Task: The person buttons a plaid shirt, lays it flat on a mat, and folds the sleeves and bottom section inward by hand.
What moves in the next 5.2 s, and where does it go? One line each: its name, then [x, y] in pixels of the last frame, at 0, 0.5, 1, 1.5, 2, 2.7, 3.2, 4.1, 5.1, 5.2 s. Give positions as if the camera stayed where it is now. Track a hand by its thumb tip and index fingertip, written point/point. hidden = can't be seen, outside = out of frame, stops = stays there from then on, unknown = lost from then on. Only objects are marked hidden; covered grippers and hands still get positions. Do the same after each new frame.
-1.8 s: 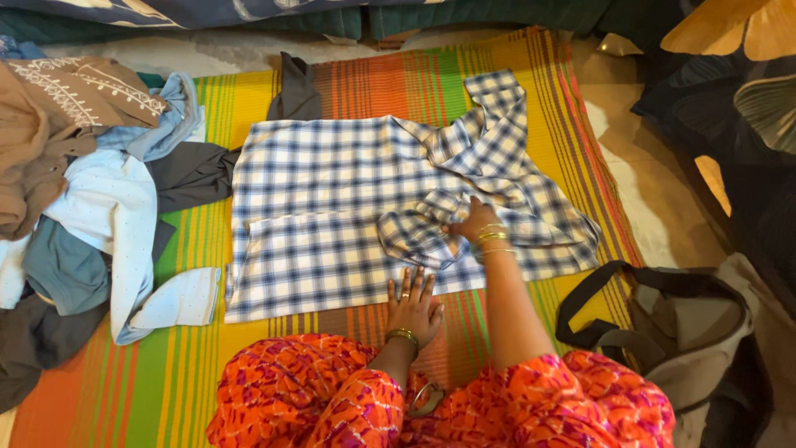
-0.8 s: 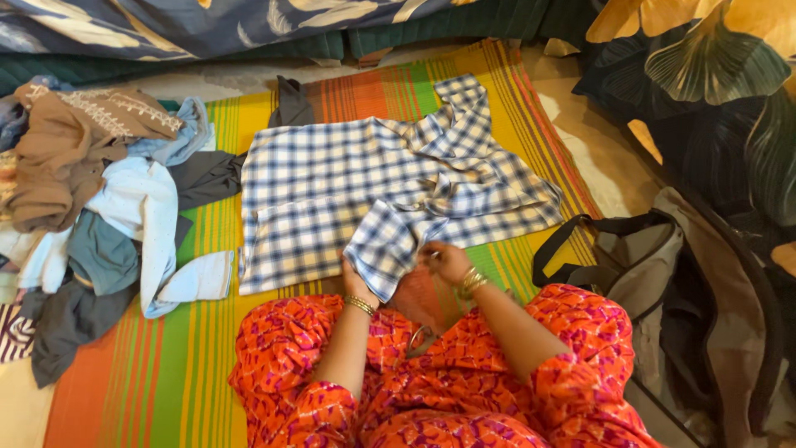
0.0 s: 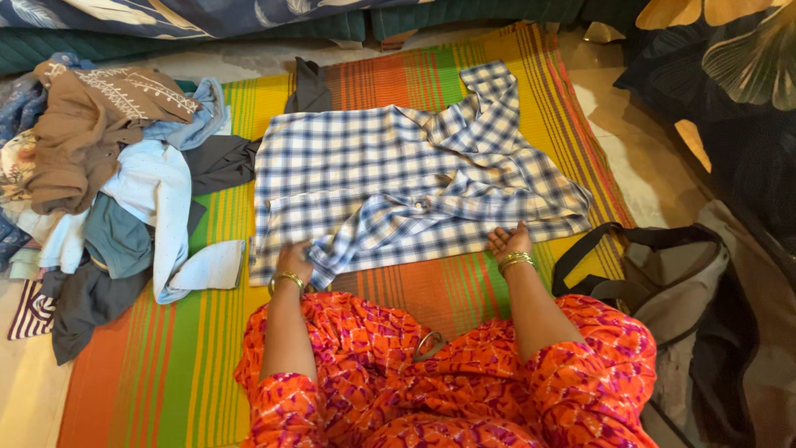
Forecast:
left hand: [314, 273]/[314, 258] [315, 267]/[299, 271] [295, 201]/[286, 202] [272, 239]/[253, 234] [330, 177]/[325, 154] [265, 234]/[260, 225] [260, 233]/[254, 228] [376, 243]/[356, 226] [385, 259]/[368, 236] [386, 258]/[369, 235]
right hand: [523, 220]/[509, 229] [515, 214]/[507, 223] [527, 213]/[523, 215] [529, 222]/[523, 223] [529, 219]/[524, 216] [525, 219]/[520, 221] [534, 225]/[532, 233] [498, 207]/[526, 189] [461, 189]/[469, 179] [453, 186]/[465, 180]

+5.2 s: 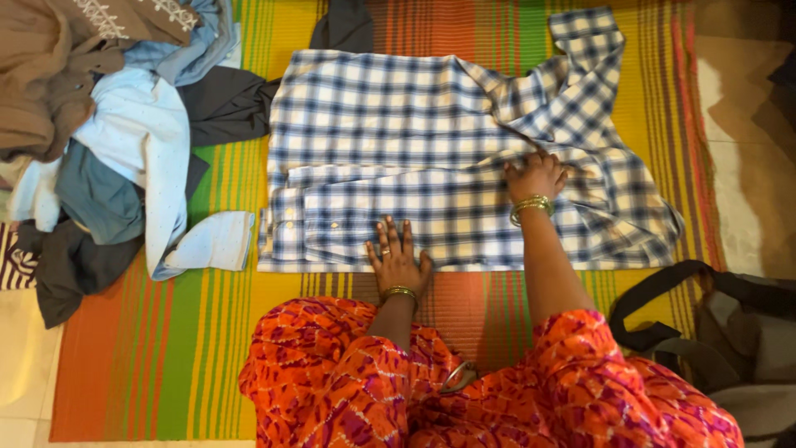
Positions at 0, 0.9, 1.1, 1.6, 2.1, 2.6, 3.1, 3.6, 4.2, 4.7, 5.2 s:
blue and white plaid shirt: [463, 162] [453, 163] [450, 162] [465, 186] stops
left hand: [421, 252]/[403, 221] [417, 251]/[399, 222] [416, 249]/[398, 221] [416, 249]/[396, 220] [411, 248]/[389, 219] [321, 311]/[278, 295] [126, 420]/outside [462, 251]/[466, 229] [333, 407]/[312, 378] [306, 335]/[307, 333] [424, 285]/[417, 270]
right hand: [513, 166]/[528, 158] [442, 211]/[454, 180] [524, 200]/[550, 176] [585, 243]/[612, 237] [593, 266]/[605, 267] [582, 281]/[596, 269] [639, 259]/[648, 242] [544, 334]/[541, 335] [540, 420]/[539, 404] [560, 304]/[556, 297] [434, 386]/[442, 371]

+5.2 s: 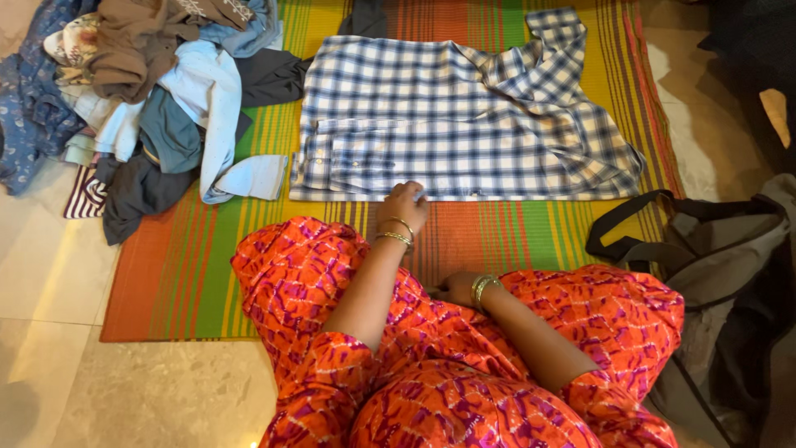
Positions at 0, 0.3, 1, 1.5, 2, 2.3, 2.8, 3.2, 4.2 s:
blue and white plaid shirt: [460, 118] [460, 118] [452, 118] [456, 121] [458, 120] [455, 117] [450, 118] [450, 124] [461, 135]
left hand: [424, 196]/[418, 187] [394, 194]/[391, 192] [311, 183]/[283, 187] [306, 182]/[294, 186] [302, 189]/[289, 194] [295, 186]/[273, 198] [300, 186]/[268, 213] [304, 191]/[287, 204] [423, 183]/[421, 162]
right hand: [432, 297]/[439, 293] [486, 249]/[491, 246] [604, 181]/[602, 180] [596, 182]/[587, 182] [593, 189]/[591, 195] [608, 189]/[607, 189] [613, 182]/[611, 188] [603, 195]/[616, 204] [501, 188]/[506, 175]

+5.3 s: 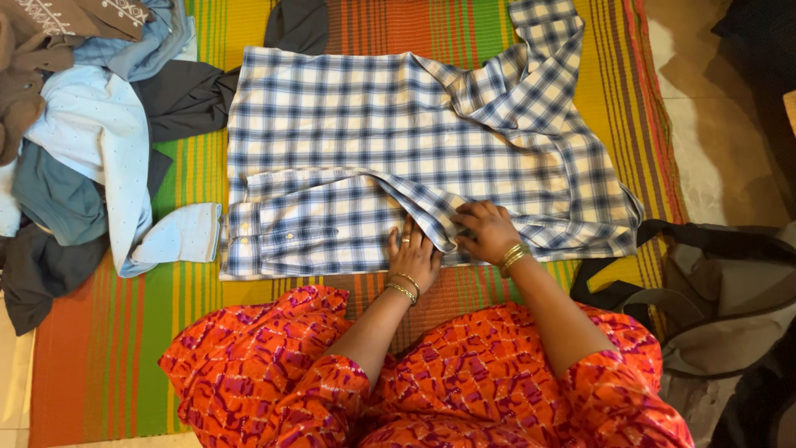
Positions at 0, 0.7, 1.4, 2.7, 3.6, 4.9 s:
blue and white plaid shirt: [427, 159] [426, 154] [447, 159] [431, 158] stops
left hand: [439, 252]/[432, 224] [439, 249]/[433, 222] [428, 248]/[425, 223] [265, 224]/[244, 232] [234, 209]/[232, 225] [233, 215]/[216, 221]
right hand: [458, 241]/[455, 220] [482, 171]/[484, 171] [500, 157]/[496, 151] [489, 165]/[488, 161] [490, 162]/[491, 159] [445, 176]/[464, 152]

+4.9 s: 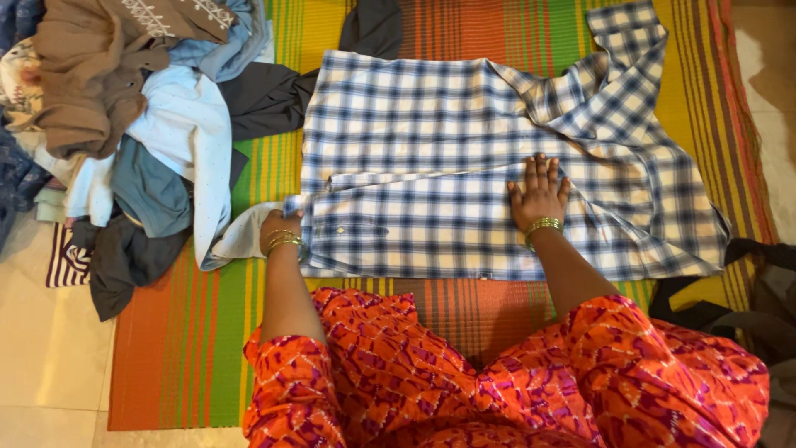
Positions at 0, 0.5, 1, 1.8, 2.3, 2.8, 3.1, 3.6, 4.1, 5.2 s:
left hand: [298, 209]/[281, 215] [411, 200]/[385, 180] [423, 219]/[398, 197] [497, 285]/[495, 247] [401, 228]/[364, 202] [380, 204]/[337, 186] [421, 202]/[404, 175] [420, 215]/[410, 183] [428, 208]/[410, 179] [422, 203]/[406, 178]
right hand: [513, 182]/[533, 158] [443, 220]/[452, 183] [547, 229]/[575, 214] [495, 263]/[507, 231] [525, 250]/[548, 223] [530, 253]/[556, 227] [514, 243]/[532, 221] [416, 217]/[421, 185] [524, 194]/[544, 167] [530, 237]/[545, 216]

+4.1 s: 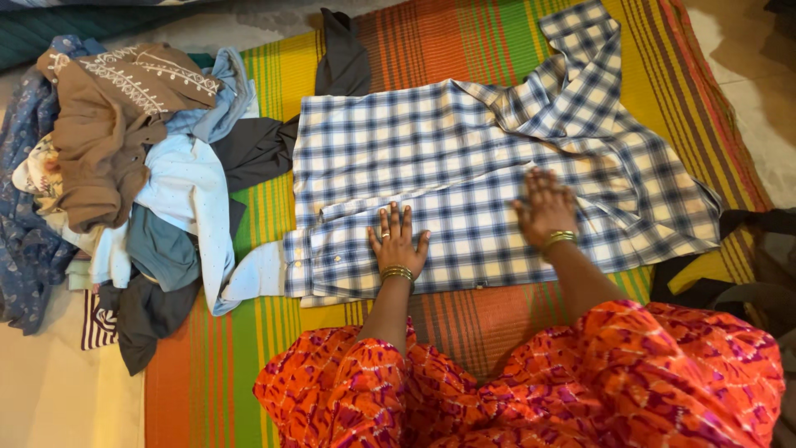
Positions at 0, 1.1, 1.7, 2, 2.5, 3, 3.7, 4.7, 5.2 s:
left hand: [429, 231]/[407, 207] [422, 227]/[403, 207] [465, 228]/[448, 206] [579, 259]/[573, 226] [481, 236]/[470, 207] [381, 226]/[360, 201] [357, 209]/[326, 191] [336, 200]/[305, 185] [314, 199]/[292, 185]
right hand: [517, 201]/[531, 172] [531, 240]/[542, 217] [582, 225]/[610, 204] [581, 232]/[608, 209] [588, 236]/[615, 216] [589, 240]/[617, 220] [588, 238]/[616, 219] [591, 234]/[620, 215] [597, 235]/[627, 215]

